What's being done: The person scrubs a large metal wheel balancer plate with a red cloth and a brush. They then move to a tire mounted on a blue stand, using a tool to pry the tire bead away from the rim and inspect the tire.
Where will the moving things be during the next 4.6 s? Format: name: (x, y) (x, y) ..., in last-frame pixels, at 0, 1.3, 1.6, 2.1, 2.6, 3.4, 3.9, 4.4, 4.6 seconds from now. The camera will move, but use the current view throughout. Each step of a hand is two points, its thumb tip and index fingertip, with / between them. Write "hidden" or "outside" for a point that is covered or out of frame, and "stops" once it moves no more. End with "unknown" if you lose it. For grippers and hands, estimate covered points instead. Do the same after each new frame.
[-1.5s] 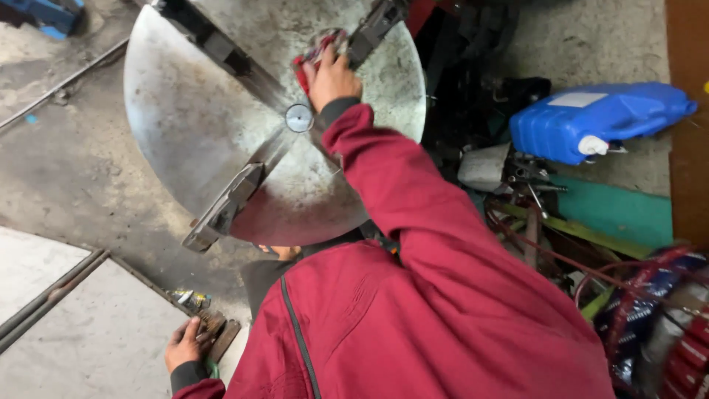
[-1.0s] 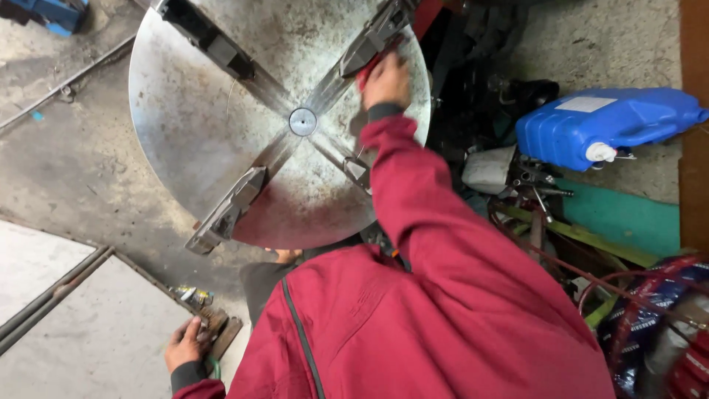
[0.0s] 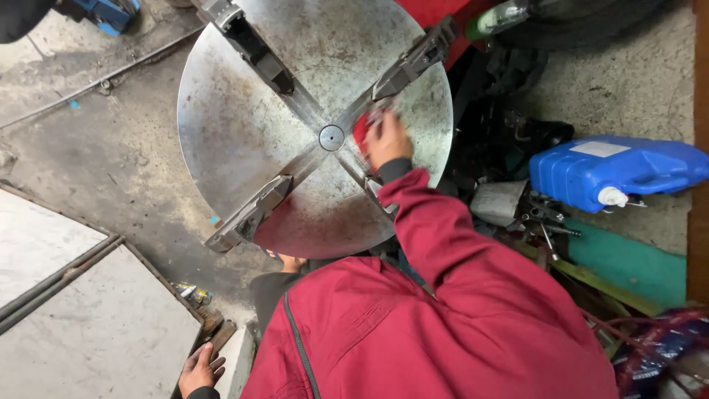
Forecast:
red cloth: (371, 122) (304, 102) (406, 122) (307, 148) (377, 224) (333, 279) (330, 295) (347, 313) (348, 320)
left hand: (209, 339)/(207, 348) (218, 341)/(216, 343) (208, 345)/(207, 347) (202, 329)/(201, 329) (110, 335)/(112, 334) (92, 320)/(94, 317) (118, 326)/(119, 324) (148, 314)/(145, 311) (160, 330)/(154, 325)
right hand: (376, 124)/(381, 116) (314, 109)/(312, 99) (412, 125)/(414, 120) (319, 160)/(321, 141) (376, 220)/(386, 212) (333, 273)/(348, 261) (328, 293)/(342, 281) (346, 306)/(355, 297) (347, 316)/(357, 305)

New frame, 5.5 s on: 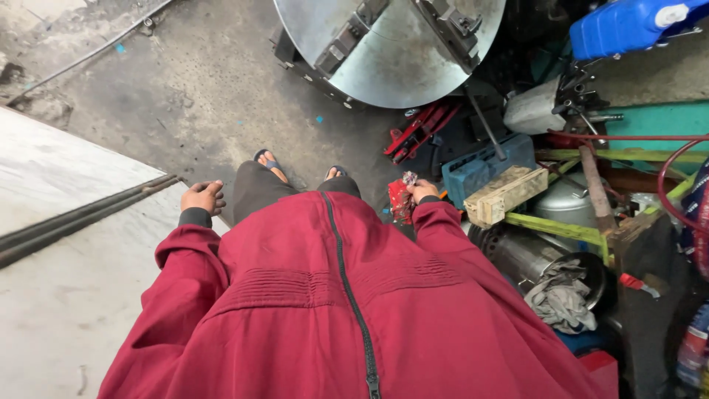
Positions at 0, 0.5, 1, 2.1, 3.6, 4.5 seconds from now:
red cloth: (401, 197) (397, 151) (349, 65) (344, 83) (288, 23) (479, 38)
left hand: (224, 182)/(217, 185) (195, 164)/(189, 167) (197, 199)/(192, 206) (173, 195)/(167, 201) (170, 168)/(169, 172) (214, 135)/(204, 143)
right hand: (403, 187)/(409, 183) (402, 146)/(413, 137) (360, 81)/(354, 58) (349, 87)/(348, 72) (289, 32)/(297, 22) (489, 41)/(495, 38)

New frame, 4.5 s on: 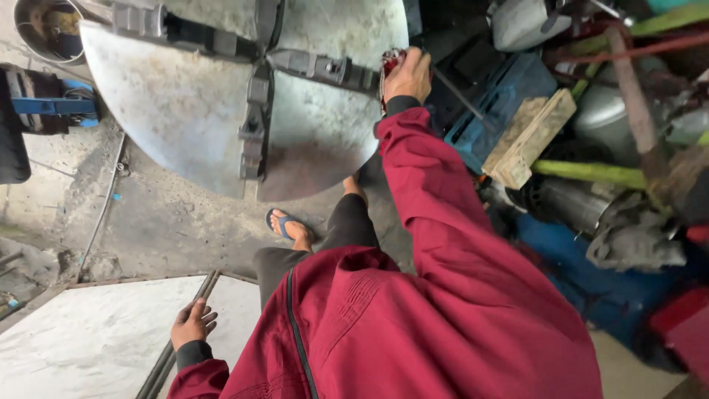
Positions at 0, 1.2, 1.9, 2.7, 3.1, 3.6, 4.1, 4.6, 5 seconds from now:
red cloth: (391, 69) (385, 75) (396, 48) outside outside outside (479, 80) (204, 28) (108, 84)
left hand: (205, 300)/(203, 303) (240, 270)/(237, 271) (223, 291)/(219, 293) (276, 279)/(277, 284) (295, 265)/(296, 268) (303, 257)/(304, 263) (296, 280)/(298, 285) (213, 313)/(217, 312) (183, 339)/(192, 338)
right hand: (403, 65)/(409, 60) (386, 70)/(398, 59) (403, 56)/(410, 41) outside outside outside (480, 56)/(495, 56) (197, 8)/outside (127, 87)/(114, 73)

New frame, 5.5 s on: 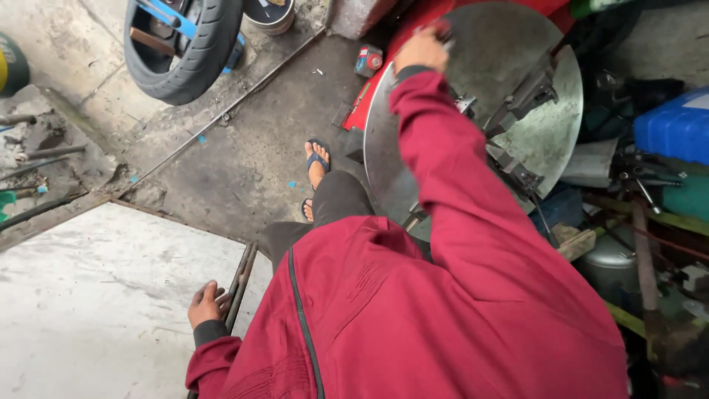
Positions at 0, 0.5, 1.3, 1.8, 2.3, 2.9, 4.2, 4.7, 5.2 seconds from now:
red cloth: (436, 31) (408, 54) (373, 355) (482, 369) (470, 364) outside outside stops
left hand: (213, 282)/(214, 283) (188, 255)/(186, 256) (210, 174)/(200, 168) (267, 234)/(262, 231) (332, 208)/(323, 207) (377, 231)/(365, 228) (426, 280)/(414, 279) (429, 280)/(420, 279) (423, 286)/(414, 285)
right hand: (412, 53)/(430, 36) (404, 64)/(423, 53) (371, 329)/(384, 327) (450, 322)/(452, 318) (434, 324)/(434, 325) (561, 389)/(562, 386) (648, 384)/(648, 396) (679, 392)/outside (567, 328)/(562, 321)

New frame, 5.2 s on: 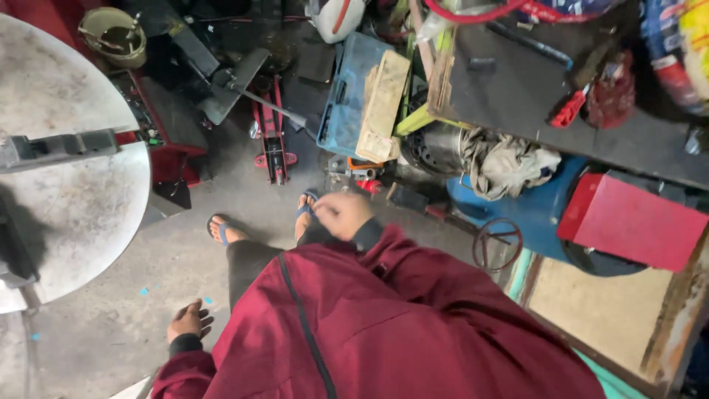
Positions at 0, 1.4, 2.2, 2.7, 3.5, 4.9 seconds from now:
left hand: (199, 302)/(200, 305) outside outside outside outside outside
right hand: (324, 208)/(318, 204) (107, 321)/(113, 305) outside outside outside outside

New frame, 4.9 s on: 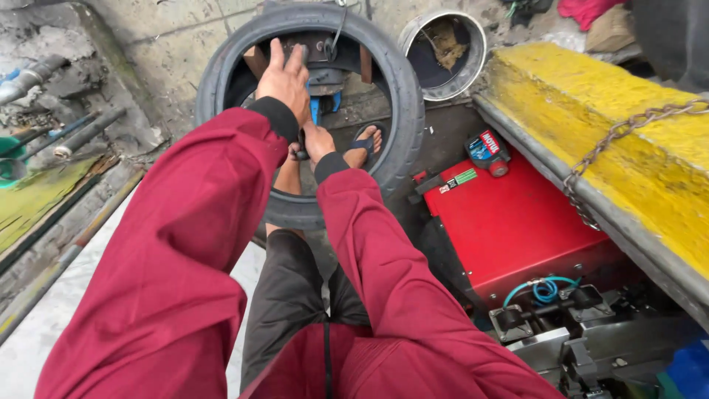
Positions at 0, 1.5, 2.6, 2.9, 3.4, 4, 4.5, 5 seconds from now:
metal screw crank handle with ball knobs: (300, 142) (299, 127) (301, 135) (296, 135) (291, 94) (272, 109) (309, 132) (313, 136)
left hand: (309, 114)/(308, 83) (299, 96)/(291, 98) (274, 121)/(269, 110) (273, 116)/(266, 114) (299, 115)/(288, 114) (334, 146)/(336, 144) (262, 100)/(260, 67) (267, 110)/(259, 101)
right hand: (306, 112)/(297, 136) (301, 108)/(315, 148) (338, 112)/(335, 130) (336, 102)/(336, 121) (278, 13)/(266, 38) (233, 100)/(241, 100) (316, 108)/(307, 122) (342, 115)/(333, 114)

